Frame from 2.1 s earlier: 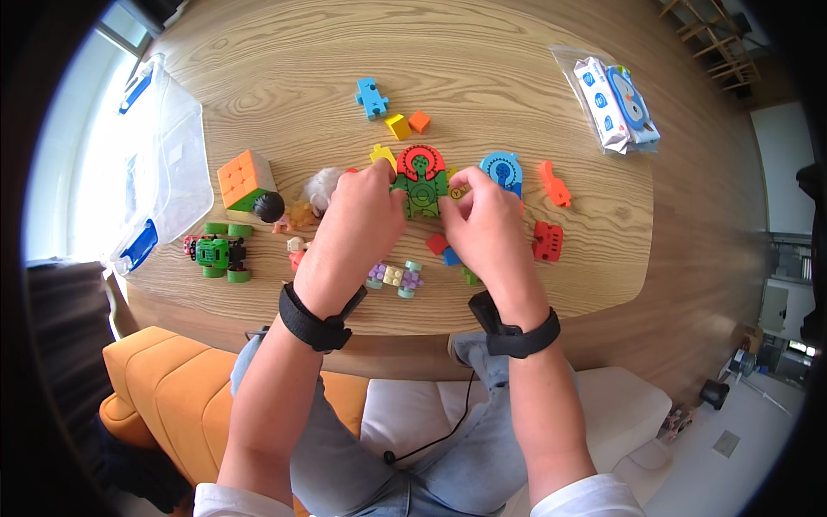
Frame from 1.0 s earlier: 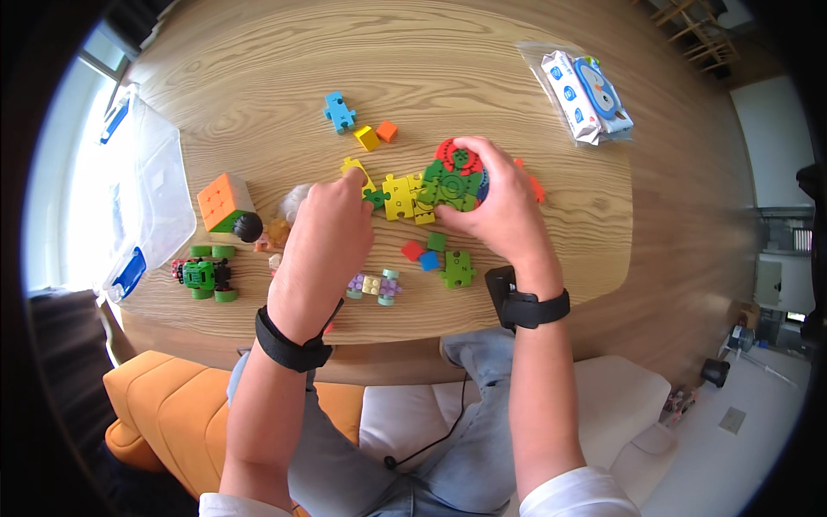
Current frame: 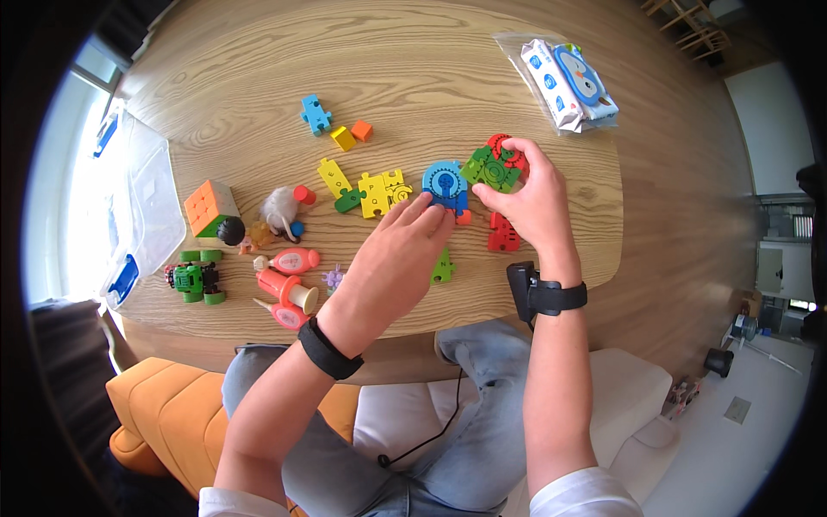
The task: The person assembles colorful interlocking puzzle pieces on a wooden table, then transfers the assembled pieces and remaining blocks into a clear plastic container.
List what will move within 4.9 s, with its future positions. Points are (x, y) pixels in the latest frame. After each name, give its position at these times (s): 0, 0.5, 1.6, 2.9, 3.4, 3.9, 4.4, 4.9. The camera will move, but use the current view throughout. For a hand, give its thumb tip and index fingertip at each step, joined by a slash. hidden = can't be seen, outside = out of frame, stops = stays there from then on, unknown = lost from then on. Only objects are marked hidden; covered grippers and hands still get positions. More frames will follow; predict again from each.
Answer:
green and red puzzle section with wheel: (492, 165) (472, 163) (474, 153) (486, 174) (472, 186) (469, 183) (470, 175) (473, 173)
blue and orange puzzle section with wheel: (447, 191) (447, 211) (442, 210) (428, 191) (412, 180) stops
yellow and dark green puzzle section: (371, 194) (371, 194) (368, 185) (351, 189) (338, 197) stops
left hand: (415, 254)/(450, 215) (435, 266)/(449, 243) (404, 237)/(425, 212) (423, 225)/(419, 208) (423, 215)/(410, 199) (421, 224)/(412, 202) (422, 231)/(418, 201) (424, 237)/(423, 198)
right hand: (478, 186)/(506, 148) (461, 187)/(480, 152) (457, 175)/(479, 143) (481, 201)/(497, 152) (462, 209)/(476, 164) (460, 207)/(472, 159) (458, 205)/(484, 148) (526, 175)/(536, 150)

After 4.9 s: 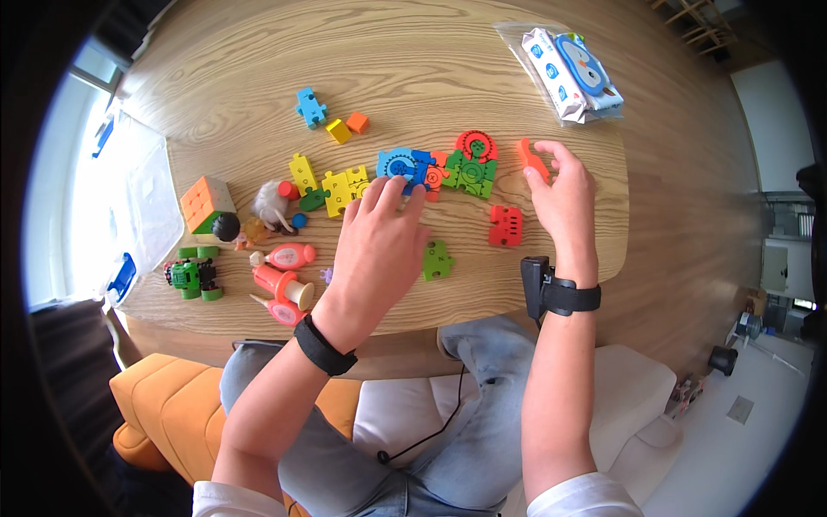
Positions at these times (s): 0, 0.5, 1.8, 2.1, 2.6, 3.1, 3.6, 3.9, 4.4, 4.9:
green and red puzzle section with wheel: (472, 165) (472, 165) (468, 182) (452, 192) (452, 176) (475, 180) stops
blue and orange puzzle section with wheel: (410, 172) (411, 172) (422, 142) (422, 143) (435, 133) (448, 129) stops
left hand: (421, 231)/(420, 190) (409, 227)/(418, 195) (380, 202)/(413, 168) (353, 199)/(394, 159) (321, 182)/(349, 157) (312, 181)/(339, 152) (374, 214)/(387, 184) (396, 249)/(407, 213) (389, 245)/(398, 221) (388, 237)/(390, 226)
right hand: (527, 167)/(537, 141) (526, 167)/(522, 138) (509, 183)/(491, 154) (469, 208)/(423, 166) (448, 196)/(433, 150) (518, 162)/(515, 127) (531, 220)/(536, 192) (504, 255)/(514, 202) (509, 248)/(523, 211) (511, 246)/(526, 210)

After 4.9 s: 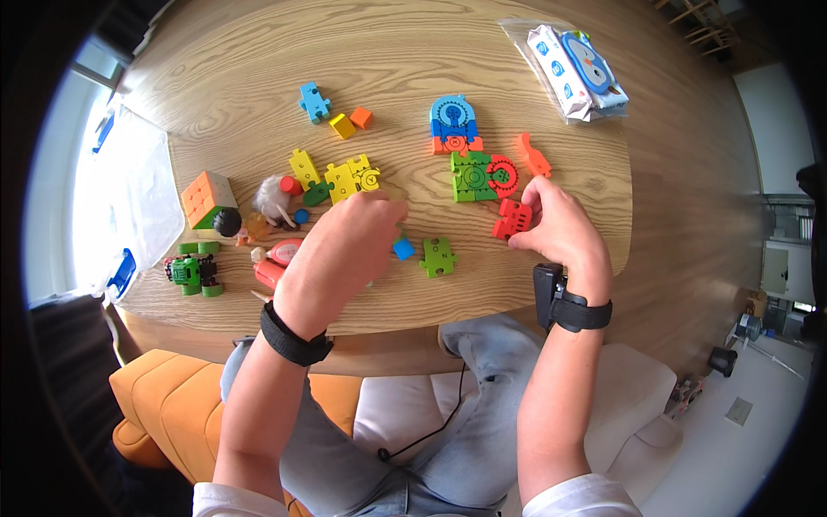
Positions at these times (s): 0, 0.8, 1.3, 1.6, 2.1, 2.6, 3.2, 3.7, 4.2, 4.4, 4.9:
long orange puzzle piece: (535, 156) (535, 156) (533, 147) (535, 149) (437, 162) (486, 190) (549, 207) (549, 206) (482, 185) (440, 184) (423, 179)
left hand: (392, 233)/(394, 221) (389, 224)/(392, 207) (390, 218)/(396, 205) (395, 218)/(402, 203) (417, 181)/(414, 155) (413, 191)/(419, 174) (404, 200)/(408, 185) (390, 194)/(396, 177) (422, 211)/(427, 184) (436, 211)/(444, 177) (399, 187)/(405, 170)
right hand: (515, 244)/(531, 208) (559, 180)/(560, 150) (534, 162)/(547, 134) (519, 150)/(526, 130) (450, 163)/(443, 168) (484, 189)/(478, 166) (547, 202)/(544, 183) (548, 197)/(554, 180) (490, 174)/(502, 167) (453, 173)/(466, 180) (484, 158)/(481, 149)

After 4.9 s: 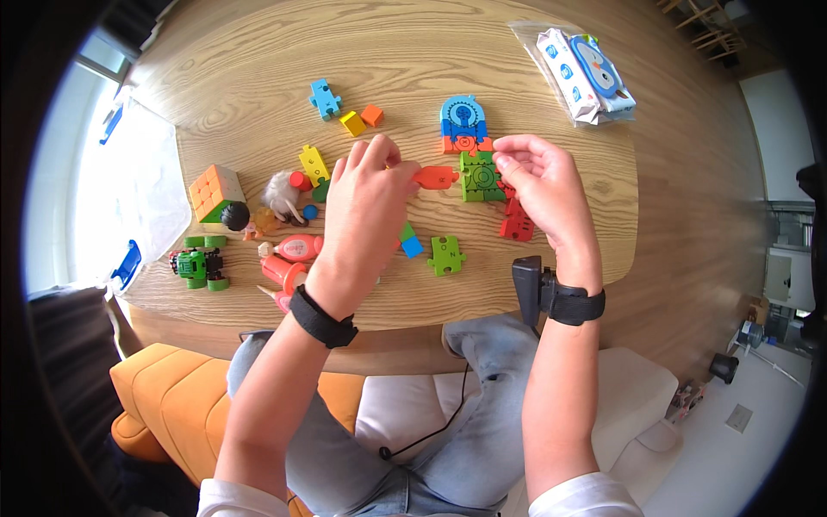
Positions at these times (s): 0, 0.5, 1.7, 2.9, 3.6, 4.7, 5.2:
light blue puzzle piece: (324, 98) (324, 98) (324, 98) (330, 93) (381, 173) (439, 203) (418, 212)
left hand: (409, 185)/(414, 168) (425, 181)/(424, 174) (282, 175)/(288, 154) (266, 189)/(274, 169) (365, 182)/(369, 140) (417, 206)/(420, 174) (405, 205)/(405, 179)
right hand: (494, 158)/(490, 150) (500, 155)/(495, 146) (447, 159)/(447, 147) (340, 104)/(350, 86) (393, 202)/(408, 159) (436, 225)/(456, 203) (406, 238)/(434, 222)

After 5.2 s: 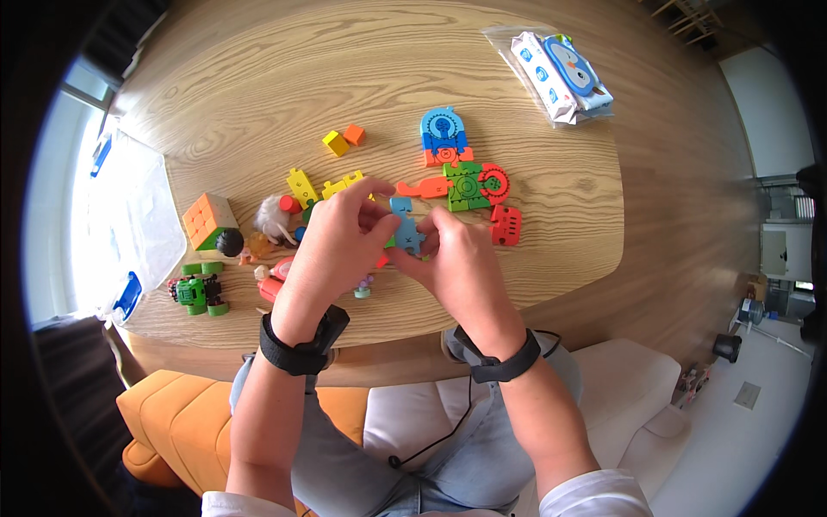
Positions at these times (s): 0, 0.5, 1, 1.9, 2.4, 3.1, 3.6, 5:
light blue puzzle piece: (406, 226) (401, 186) (387, 158) (480, 117) (464, 105) (465, 107) (466, 109) (458, 110)
left hand: (392, 220)/(391, 195) (390, 204)/(375, 180) (388, 190)/(367, 181) (365, 164)/(380, 185) (358, 175)/(367, 199) (345, 173)/(361, 187) (337, 175)/(353, 188) (275, 184)/(273, 171)
right hand: (396, 252)/(422, 234) (419, 199)/(431, 170) (397, 178)/(415, 149) (491, 122)/(495, 117) (479, 118)/(489, 105) (482, 115)/(491, 105) (482, 121)/(489, 109) (487, 224)/(530, 197)

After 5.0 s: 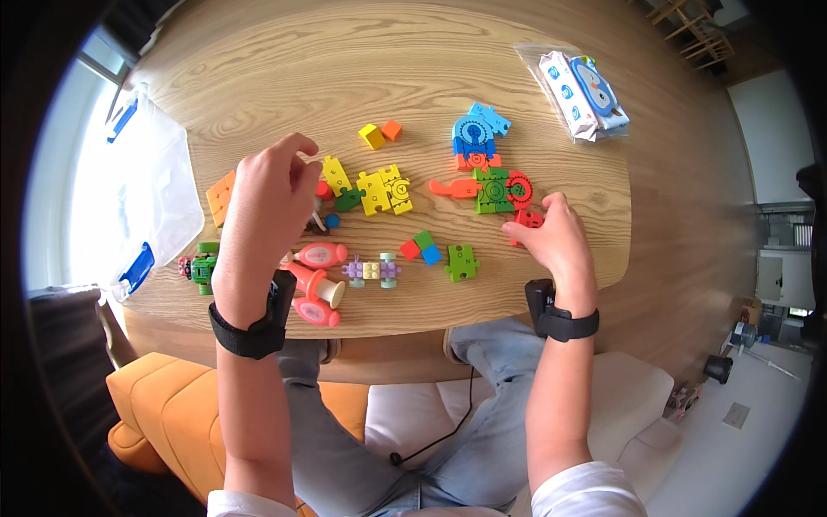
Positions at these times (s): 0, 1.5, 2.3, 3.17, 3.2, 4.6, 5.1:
yellow and dark green puzzle section: (371, 191) (370, 184) (360, 178) (359, 185) stops
red puzzle piece: (525, 225) (424, 175) (406, 172) (400, 181) (399, 180) (413, 183) (413, 183)
left hand: (313, 168)/(311, 156) (378, 227)/(404, 197) (369, 223)/(390, 192) (354, 214)/(339, 143) (355, 213)/(339, 144) (410, 228)/(395, 190) (433, 266)/(423, 235)
right hand: (506, 228)/(547, 206) (431, 187)/(419, 162) (414, 183)/(401, 164) (394, 211)/(387, 160) (394, 209)/(386, 159) (483, 207)/(489, 177) (449, 280)/(463, 227)

